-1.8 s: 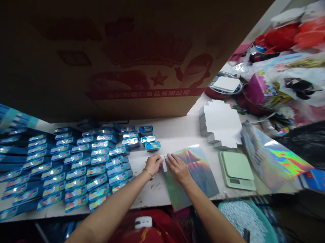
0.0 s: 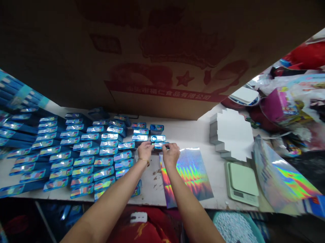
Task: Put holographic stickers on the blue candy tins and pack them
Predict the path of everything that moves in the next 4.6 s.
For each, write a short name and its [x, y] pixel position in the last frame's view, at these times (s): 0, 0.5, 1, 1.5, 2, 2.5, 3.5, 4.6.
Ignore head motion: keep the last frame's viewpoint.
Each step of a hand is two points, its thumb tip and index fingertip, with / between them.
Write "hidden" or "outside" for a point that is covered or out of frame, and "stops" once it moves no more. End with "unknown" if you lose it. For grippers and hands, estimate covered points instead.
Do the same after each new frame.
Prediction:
holographic sticker sheet: [186, 176] [186, 176] [184, 176] [188, 183] [191, 181] [186, 181] stops
small holographic sticker: hidden hidden hidden hidden [176, 158] [173, 157] [158, 140] [158, 137]
left hand: [154, 144]/[151, 142] [149, 144]/[149, 140] [149, 138]/[150, 132] [168, 161]/[169, 155] [170, 157]/[170, 159] [155, 150]/[162, 150] [151, 141]/[152, 136] [165, 164]/[165, 159]
right hand: [165, 145]/[165, 144] [164, 146]/[164, 138] [183, 151]/[182, 147] [171, 155]/[171, 156] [181, 165]/[176, 163] [178, 152]/[177, 153] [165, 140]/[165, 142] [179, 152]/[174, 148]

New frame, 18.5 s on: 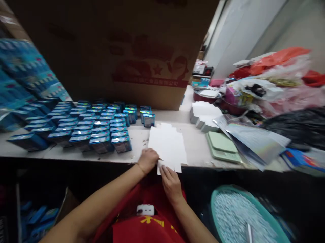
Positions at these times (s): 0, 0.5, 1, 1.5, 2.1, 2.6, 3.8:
white and blue folding carton: [167, 146] [173, 146] [167, 144] [168, 143] [168, 138] [167, 138] [166, 155]
left hand: [160, 160]/[160, 162] [166, 165]/[165, 166] [166, 159]/[164, 162] [171, 158]/[167, 159] [171, 155]/[169, 157] [167, 153]/[168, 150] [155, 139]/[149, 131]

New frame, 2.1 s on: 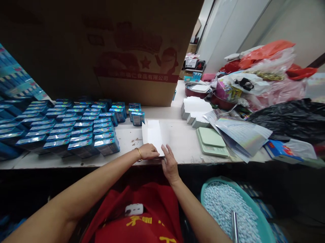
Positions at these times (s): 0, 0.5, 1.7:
white and blue folding carton: [155, 138] [155, 138] [154, 155]
left hand: [158, 156]/[156, 158] [155, 154]/[156, 150] [141, 139]/[135, 131]
right hand: [166, 160]/[162, 147] [164, 158]/[161, 150] [146, 182]/[144, 182]

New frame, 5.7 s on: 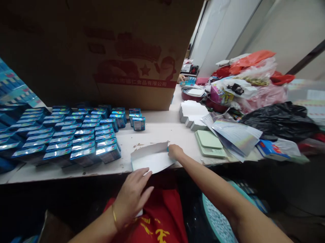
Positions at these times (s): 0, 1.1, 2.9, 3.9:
white and blue folding carton: [151, 159] [153, 157] [146, 165] [146, 165]
bunch of three blue candy tins: [137, 119] [137, 119] [136, 116] [146, 137]
left hand: [149, 186]/[152, 171] [148, 154]/[146, 148] [129, 108]/[130, 109] [135, 127]/[136, 127]
right hand: [170, 154]/[168, 153] [163, 148]/[158, 146] [141, 109]/[140, 108] [155, 132]/[157, 126]

